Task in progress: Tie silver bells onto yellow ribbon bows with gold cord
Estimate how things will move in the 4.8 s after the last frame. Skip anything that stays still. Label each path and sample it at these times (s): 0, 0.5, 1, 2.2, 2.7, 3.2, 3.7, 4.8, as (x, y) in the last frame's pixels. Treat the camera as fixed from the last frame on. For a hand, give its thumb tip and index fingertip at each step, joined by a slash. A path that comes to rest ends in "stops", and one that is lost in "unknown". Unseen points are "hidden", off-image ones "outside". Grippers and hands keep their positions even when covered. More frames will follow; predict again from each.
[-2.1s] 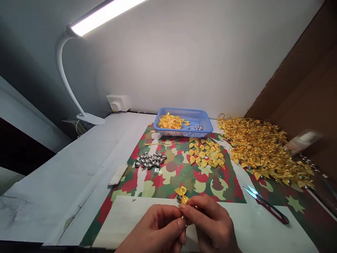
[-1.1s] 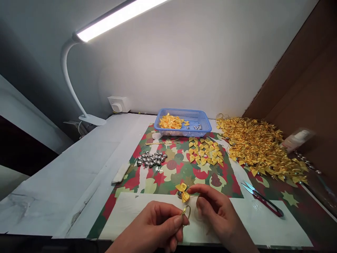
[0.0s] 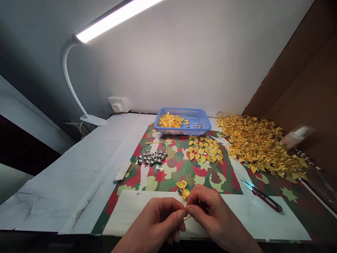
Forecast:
yellow ribbon bow with silver bell: (183, 188) (183, 188) (183, 188) (181, 185) (181, 186) (181, 185) (182, 190) (177, 206)
gold cord loop: (187, 216) (180, 198) (178, 202) (179, 201) (181, 205) (179, 204) (178, 203) (178, 215)
left hand: (192, 209)/(188, 226) (177, 204)/(177, 213) (177, 196)/(176, 205) (179, 198)/(179, 209) (179, 200)/(180, 213) (179, 201)/(176, 214) (176, 200)/(176, 209) (180, 209)/(184, 223)
right hand: (186, 207)/(190, 217) (219, 203)/(210, 207) (210, 185)/(211, 194) (186, 193)/(180, 195) (181, 199)/(182, 208) (187, 192)/(183, 199) (189, 191)/(186, 197) (185, 211)/(178, 214)

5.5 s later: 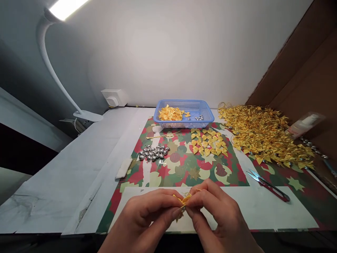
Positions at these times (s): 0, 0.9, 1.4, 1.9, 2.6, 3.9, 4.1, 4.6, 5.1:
yellow ribbon bow with silver bell: (183, 202) (181, 199) (171, 184) (183, 194) (183, 192) (185, 200) (186, 200) (185, 199) (184, 202)
gold cord loop: hidden hidden hidden (187, 200) (188, 198) hidden hidden hidden (184, 209)
needle with yellow thread: hidden (208, 198) (197, 206) (189, 212) (188, 205) hidden hidden hidden hidden
left hand: (184, 209)/(193, 213) (176, 201)/(182, 205) (164, 189)/(170, 192) (185, 193)/(186, 199) (185, 193)/(185, 198) (186, 197)/(188, 206) (185, 199)/(186, 209) stops
right hand: (194, 207)/(188, 217) (225, 177)/(214, 180) unknown

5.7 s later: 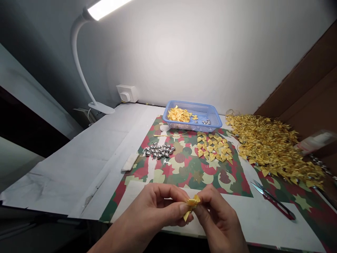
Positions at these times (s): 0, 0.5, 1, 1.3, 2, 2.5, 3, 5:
yellow ribbon bow with silver bell: (192, 204) (192, 206) (190, 203) (190, 203) (188, 200) (188, 198) (188, 197) (183, 184)
left hand: (194, 206)/(194, 215) (194, 210)/(193, 218) (193, 205)/(191, 211) (192, 202)/(190, 208) (189, 199)/(188, 206) (189, 198)/(187, 203) (189, 199)/(186, 203) (177, 184)/(180, 189)
right hand: (195, 201)/(192, 215) (194, 201)/(190, 213) (198, 201)/(189, 213) (201, 200)/(187, 208) (200, 199)/(185, 204) (200, 198)/(184, 202) (196, 199)/(185, 203) (190, 205)/(188, 203)

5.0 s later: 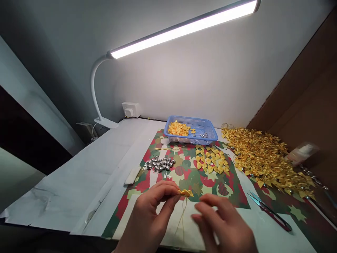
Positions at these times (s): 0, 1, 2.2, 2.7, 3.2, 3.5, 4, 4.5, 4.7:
yellow ribbon bow with silver bell: (185, 193) (179, 192) (168, 181) (172, 180) (178, 192) (183, 197) (182, 196) (184, 197) (184, 199)
needle with yellow thread: (182, 216) (174, 219) hidden hidden (171, 222) (178, 220) (175, 220) (181, 214) (179, 215)
left hand: (180, 194)/(183, 198) (169, 197)/(178, 200) (161, 184)/(168, 188) (169, 182)/(171, 187) (177, 197)/(177, 202) (179, 200)/(180, 208) (173, 201)/(179, 206) (173, 202)/(181, 209) (173, 203)/(182, 209)
right hand: (192, 214)/(190, 212) (180, 205)/(174, 211) unknown

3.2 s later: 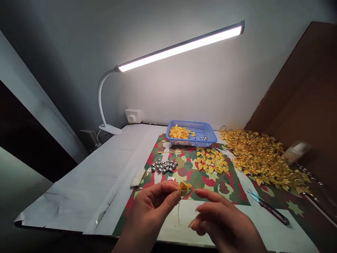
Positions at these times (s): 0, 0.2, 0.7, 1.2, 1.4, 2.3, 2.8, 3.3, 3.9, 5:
yellow ribbon bow with silver bell: (184, 187) (188, 191) (187, 191) (190, 192) (190, 194) (183, 182) (187, 180) (196, 198) (194, 203) (193, 203)
needle with yellow thread: (179, 212) (185, 211) (182, 211) (187, 207) (185, 208) hidden hidden hidden (199, 222) (194, 225)
left hand: (183, 190)/(184, 196) (185, 194)/(187, 201) (180, 196)/(185, 199) (179, 197)/(187, 201) (180, 197)/(188, 201) (175, 186)/(181, 191) (180, 183)/(186, 188) (193, 196)/(194, 205) (193, 199)/(196, 198) (199, 199)/(196, 211)

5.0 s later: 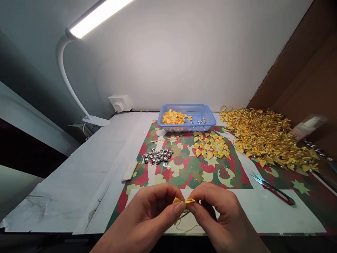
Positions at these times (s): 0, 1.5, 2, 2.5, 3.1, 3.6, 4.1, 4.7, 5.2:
yellow ribbon bow with silver bell: (184, 203) (181, 210) (181, 206) (180, 205) (184, 206) (180, 198) (182, 208) (184, 207) (184, 206)
gold cord loop: hidden (185, 215) (184, 212) (185, 210) (192, 204) (186, 204) (188, 215) (190, 213) (189, 208)
needle with yellow thread: (186, 228) hidden hidden (183, 219) (195, 212) (207, 204) (213, 186) (192, 208) (190, 215)
left hand: (191, 200)/(188, 213) (184, 210)/(184, 204) (183, 207)/(182, 199) (182, 205)/(182, 200) (186, 213)/(186, 201) (181, 197)/(179, 205) (181, 202)/(181, 208) stops
right hand: (190, 205)/(189, 215) (241, 204)/(226, 210) unknown

